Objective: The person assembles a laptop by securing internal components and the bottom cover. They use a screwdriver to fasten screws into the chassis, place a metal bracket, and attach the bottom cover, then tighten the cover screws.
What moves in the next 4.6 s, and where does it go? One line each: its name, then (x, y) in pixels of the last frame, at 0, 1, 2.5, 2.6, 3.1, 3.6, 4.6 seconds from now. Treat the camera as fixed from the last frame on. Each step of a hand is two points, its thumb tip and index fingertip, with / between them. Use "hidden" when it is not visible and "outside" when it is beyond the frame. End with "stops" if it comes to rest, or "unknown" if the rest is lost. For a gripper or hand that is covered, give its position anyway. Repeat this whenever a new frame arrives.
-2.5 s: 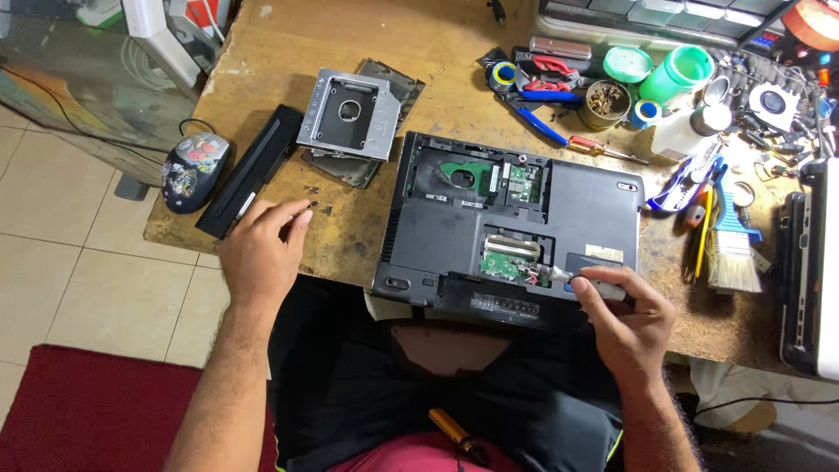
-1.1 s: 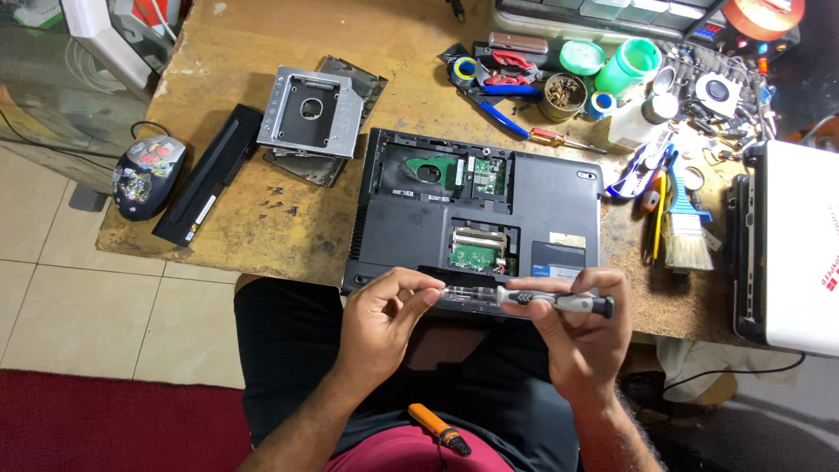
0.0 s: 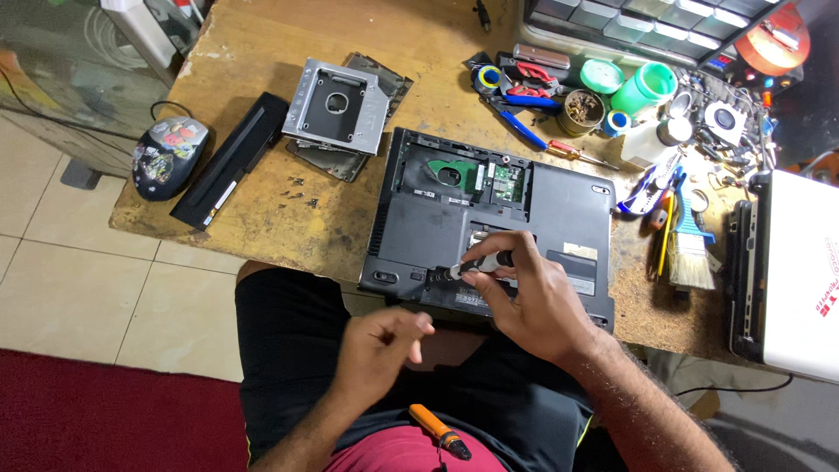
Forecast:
white and black precision screwdriver: (482, 264) (440, 274) (446, 272) (447, 272) (512, 294) (602, 294) (619, 323)
left hand: (425, 317)/(430, 340) (435, 293)/(446, 317) (347, 262)/(342, 279) (300, 215)/(297, 210) (294, 199)/(295, 195) (468, 276)/(463, 279) (521, 312)/(521, 307)
right hand: (471, 276)/(474, 254) (440, 264)/(451, 264) (450, 277)/(453, 267) (450, 279)/(450, 263) (499, 304)/(497, 285) (610, 297)/(640, 288) (617, 328)/(656, 325)

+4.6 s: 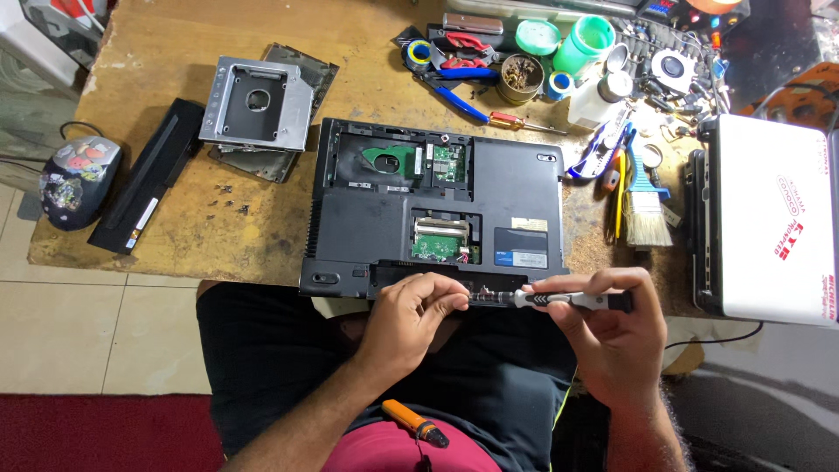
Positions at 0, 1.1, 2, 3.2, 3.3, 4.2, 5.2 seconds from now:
white and black precision screwdriver: (557, 300) (566, 274) (543, 275) (543, 277) (539, 277) (576, 261) (553, 265)
left hand: (466, 299)/(466, 294) (394, 242)/(391, 229) (395, 242)/(392, 232) (395, 244)/(396, 230) (398, 246)/(397, 232) (361, 290)/(354, 266) (243, 211)/(240, 208)
right hand: (556, 305)/(593, 297) (546, 275)/(570, 266) (530, 274)/(523, 253) (533, 278)/(535, 259) (531, 280)/(529, 249) (583, 266)/(600, 264) (562, 267)/(578, 265)

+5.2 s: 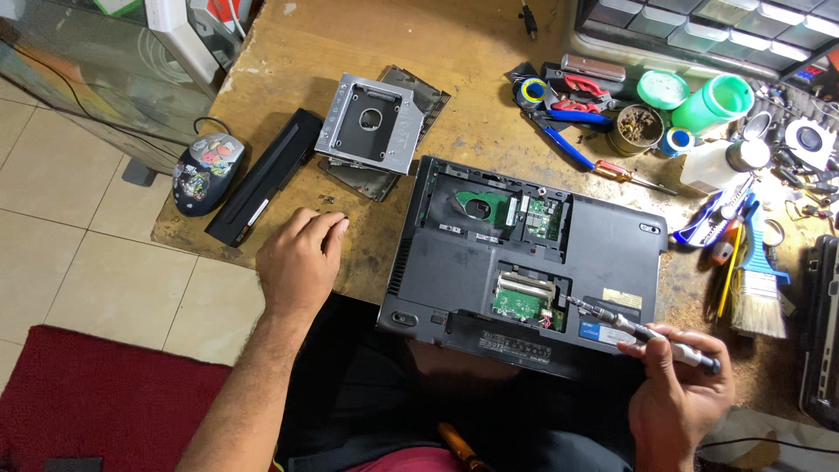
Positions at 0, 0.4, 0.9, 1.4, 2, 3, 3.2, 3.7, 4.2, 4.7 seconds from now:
white and black precision screwdriver: (649, 336) (647, 335) (647, 336) (644, 335) (649, 332) (471, 321) (462, 322) (420, 319) (390, 319) (388, 332)
left hand: (342, 222)/(339, 220) (340, 223)/(340, 219) (352, 223)/(337, 220) (338, 216)/(337, 218) (344, 219)/(341, 218) (390, 323)/(388, 323) (387, 321)/(390, 321) (385, 328)/(395, 316) stops
right hand: (661, 342)/(679, 343) (659, 340)/(676, 342) (657, 340)/(674, 342) (657, 340)/(675, 341) (662, 339)/(678, 339) (465, 326)/(500, 315) (453, 329)/(485, 316) (404, 329)/(407, 317) (376, 332)/(408, 315) (398, 340)/(394, 322)

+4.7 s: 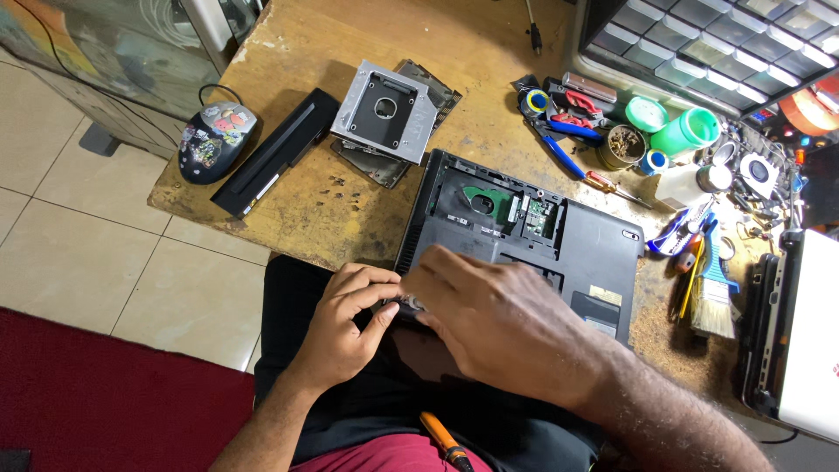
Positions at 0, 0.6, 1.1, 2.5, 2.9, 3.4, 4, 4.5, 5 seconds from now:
white and black precision screwdriver: (414, 303) hidden hidden (418, 269) hidden hidden hidden hidden (416, 281)
left hand: (397, 304)/(405, 293) (432, 326)/(412, 270) (421, 309)/(424, 293) (418, 324)/(408, 272) (419, 325)/(409, 273) (419, 324)/(408, 272) (416, 325)/(410, 274) (366, 214)/(354, 201) (362, 207)/(356, 202)
right hand: (423, 311)/(421, 294) (427, 317)/(397, 291) (434, 312)/(410, 298) (408, 306)/(429, 296) (407, 310)/(406, 299) (417, 296)/(419, 289) (411, 311)/(410, 297) (416, 311)/(377, 283) (428, 307)/(380, 283)

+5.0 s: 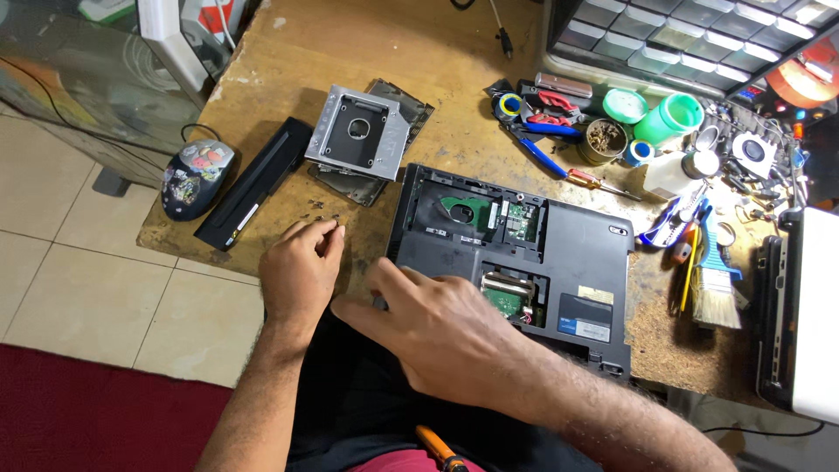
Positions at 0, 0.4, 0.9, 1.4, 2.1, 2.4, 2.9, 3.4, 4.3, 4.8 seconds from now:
white and black precision screwdriver: (380, 302) (392, 305) hidden hidden (639, 321) (655, 342) (713, 386) (741, 395) (782, 395) (763, 394)
tiny screw: hidden hidden hidden hidden hidden (577, 322) (613, 357) (627, 366) (655, 373) (652, 374)
left hand: (339, 229)/(334, 224) (341, 225)/(335, 223) (319, 231)/(321, 232) (336, 237)/(333, 239) (520, 310)/(515, 313) (575, 330)/(574, 325) (607, 358)/(606, 352) (623, 367)/(621, 360) (650, 378)/(651, 370) (651, 375)/(651, 371)
right hand: (393, 327)/(343, 307) (409, 318)/(393, 316) (402, 324)/(368, 316) (401, 318)/(375, 295) (661, 323)/(682, 310) (682, 347)/(709, 334) (710, 390)/(765, 384) (729, 404)/(771, 389) (763, 401)/(808, 399) (746, 401)/(792, 403)

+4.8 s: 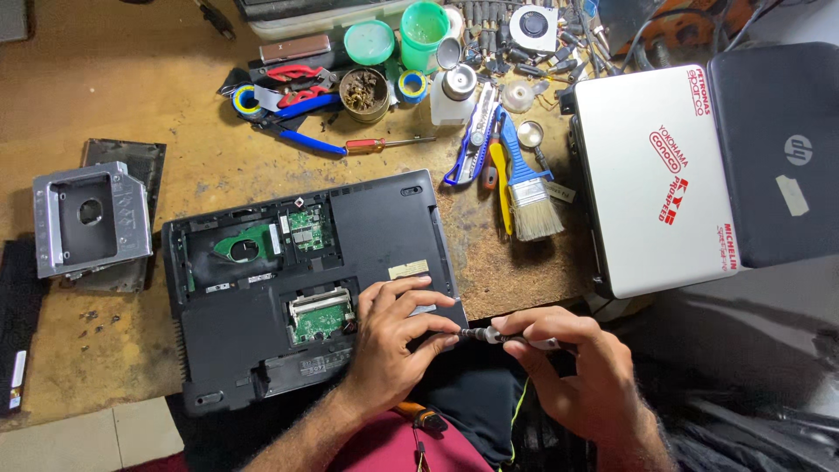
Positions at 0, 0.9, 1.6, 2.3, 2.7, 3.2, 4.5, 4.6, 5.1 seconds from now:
white and black precision screwdriver: (518, 338) (469, 343) (468, 348) (455, 347) (461, 347) (461, 349) (456, 341) (466, 343) (462, 345)
left hand: (460, 335)/(456, 332) (449, 339)/(460, 331) (471, 357)/(473, 340) (437, 363)/(435, 316) (437, 363)/(438, 315) (435, 364)/(437, 319) stops
right hand: (509, 349)/(537, 341) (458, 371)/(480, 353) (488, 355)/(465, 331) (468, 352)/(446, 327) (463, 355)/(453, 326) (471, 355)/(449, 318) (456, 350)/(459, 331) (475, 353)/(457, 321) (465, 351)/(460, 334)

